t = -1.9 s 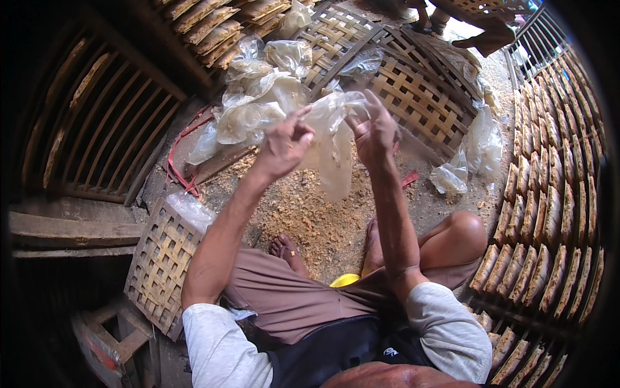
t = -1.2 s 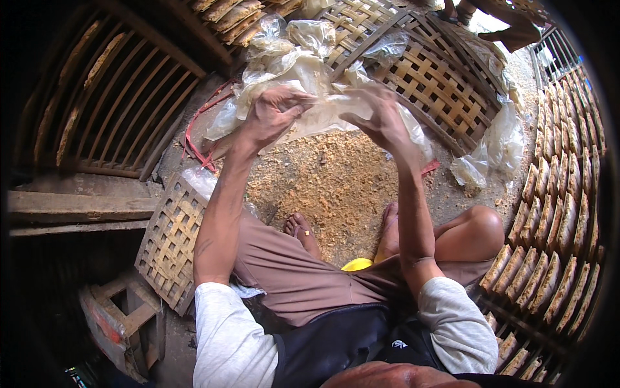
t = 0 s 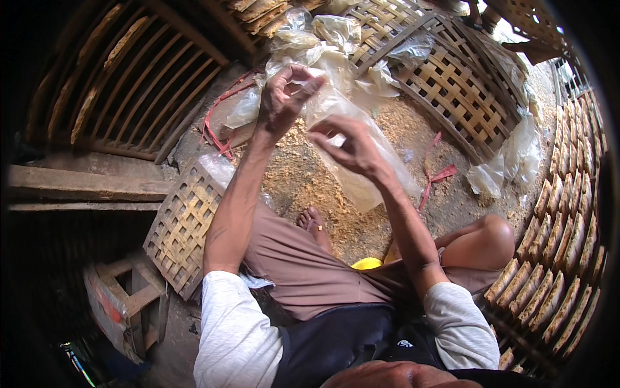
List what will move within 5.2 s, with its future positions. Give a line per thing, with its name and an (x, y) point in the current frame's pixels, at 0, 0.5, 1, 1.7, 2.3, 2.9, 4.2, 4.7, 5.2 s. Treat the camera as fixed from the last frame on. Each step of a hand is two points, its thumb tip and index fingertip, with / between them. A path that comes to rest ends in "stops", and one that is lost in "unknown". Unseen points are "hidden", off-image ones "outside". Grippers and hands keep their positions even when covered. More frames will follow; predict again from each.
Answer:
translucent plastic sheet: (349, 131) (351, 141) (366, 141) (369, 134) (338, 147) (359, 138) (371, 131) (371, 136) (364, 126)
left hand: (315, 78)/(314, 78) (334, 82)/(320, 53) (339, 95)/(348, 89) (350, 111)/(353, 104) (341, 111)/(345, 110) (332, 123)/(331, 122) (322, 126)/(325, 110) (332, 126)/(333, 120) (335, 123)/(338, 121)
right hand: (318, 133)/(316, 129) (340, 82)/(340, 67) (367, 65)/(367, 70) (376, 56)/(374, 60) (349, 94)/(353, 93) (369, 80)/(379, 81) (378, 74)/(387, 74) (367, 84)/(376, 82) (382, 75)/(392, 61)

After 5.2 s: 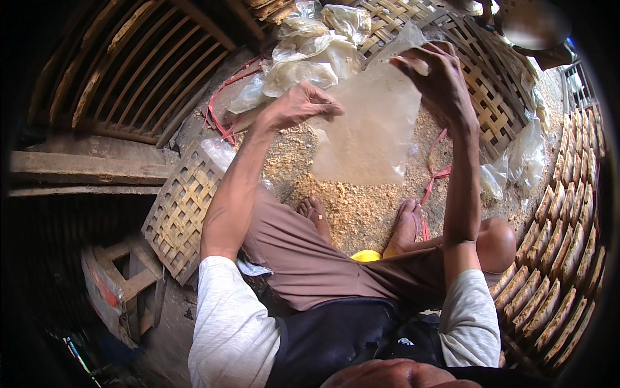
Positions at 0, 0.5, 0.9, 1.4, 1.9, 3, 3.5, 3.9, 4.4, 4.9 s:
translucent plastic sheet: (370, 116) (327, 147) (323, 146) (338, 135) (350, 137) (340, 113) (354, 74) (332, 107) (350, 87) (363, 87)
left hand: (341, 111)/(343, 110) (340, 118)/(342, 119) (344, 118)/(345, 117) (325, 101)/(327, 102) (337, 114)/(335, 110) (322, 90)/(323, 86) (308, 72)/(313, 67) (342, 88)/(340, 81) (343, 109)/(345, 106) (344, 121)/(343, 116)
right hand: (391, 65)/(402, 53) (334, 109)/(331, 97) (342, 93)/(333, 73) (364, 85)/(368, 85) (364, 85)/(371, 89) (367, 70)/(363, 71) (407, 42)/(421, 33) (349, 84)/(346, 78) (382, 47)/(384, 43) (404, 35)/(405, 31)

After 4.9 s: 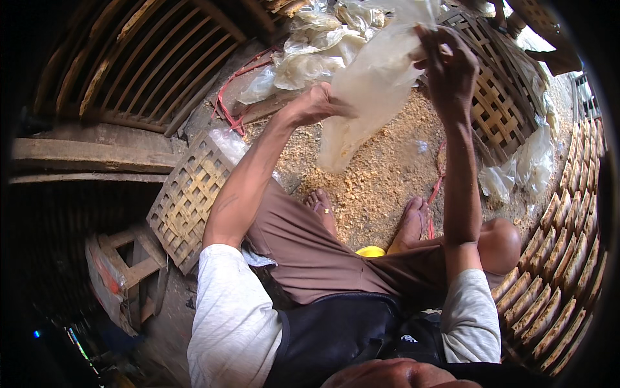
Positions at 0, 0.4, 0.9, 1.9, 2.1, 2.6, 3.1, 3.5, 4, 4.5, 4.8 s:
translucent plastic sheet: (376, 82) (386, 83) (383, 105) (373, 119) (377, 114) (383, 109) (375, 116) (360, 130) (351, 121) (350, 121) (356, 116)
left hand: (356, 115)/(354, 110) (360, 115)/(357, 110) (351, 112)/(353, 109) (350, 123)/(342, 116) (346, 123)/(338, 114) (344, 112)/(337, 106) (339, 110)/(342, 106) (331, 106)/(336, 98) (337, 81)/(341, 73) (331, 95)/(338, 80) (333, 102)/(343, 90)
right hand: (418, 32)/(419, 28) (436, 29)/(432, 26) (352, 87)/(355, 68) (360, 72)/(371, 79) (370, 62)/(380, 70) (394, 48)/(397, 50) (364, 83)/(374, 49) (357, 89)/(359, 90) (362, 78)/(367, 78) (359, 79)/(357, 82) (364, 74)/(360, 77)

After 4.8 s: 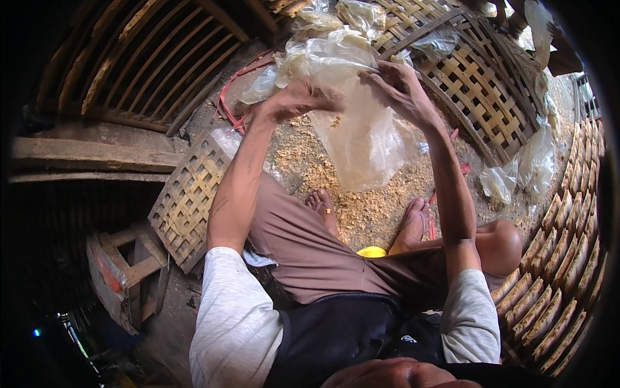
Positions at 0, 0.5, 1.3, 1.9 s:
translucent plastic sheet: (355, 116) (348, 118) (352, 103) (352, 96)
left hand: (331, 102)/(341, 90) (340, 104)/(346, 93) (342, 116)/(336, 110) (348, 111)/(338, 106)
right hand: (362, 74)/(358, 77) (362, 70)/(356, 74) (383, 56)/(377, 64) (389, 49)/(381, 56)

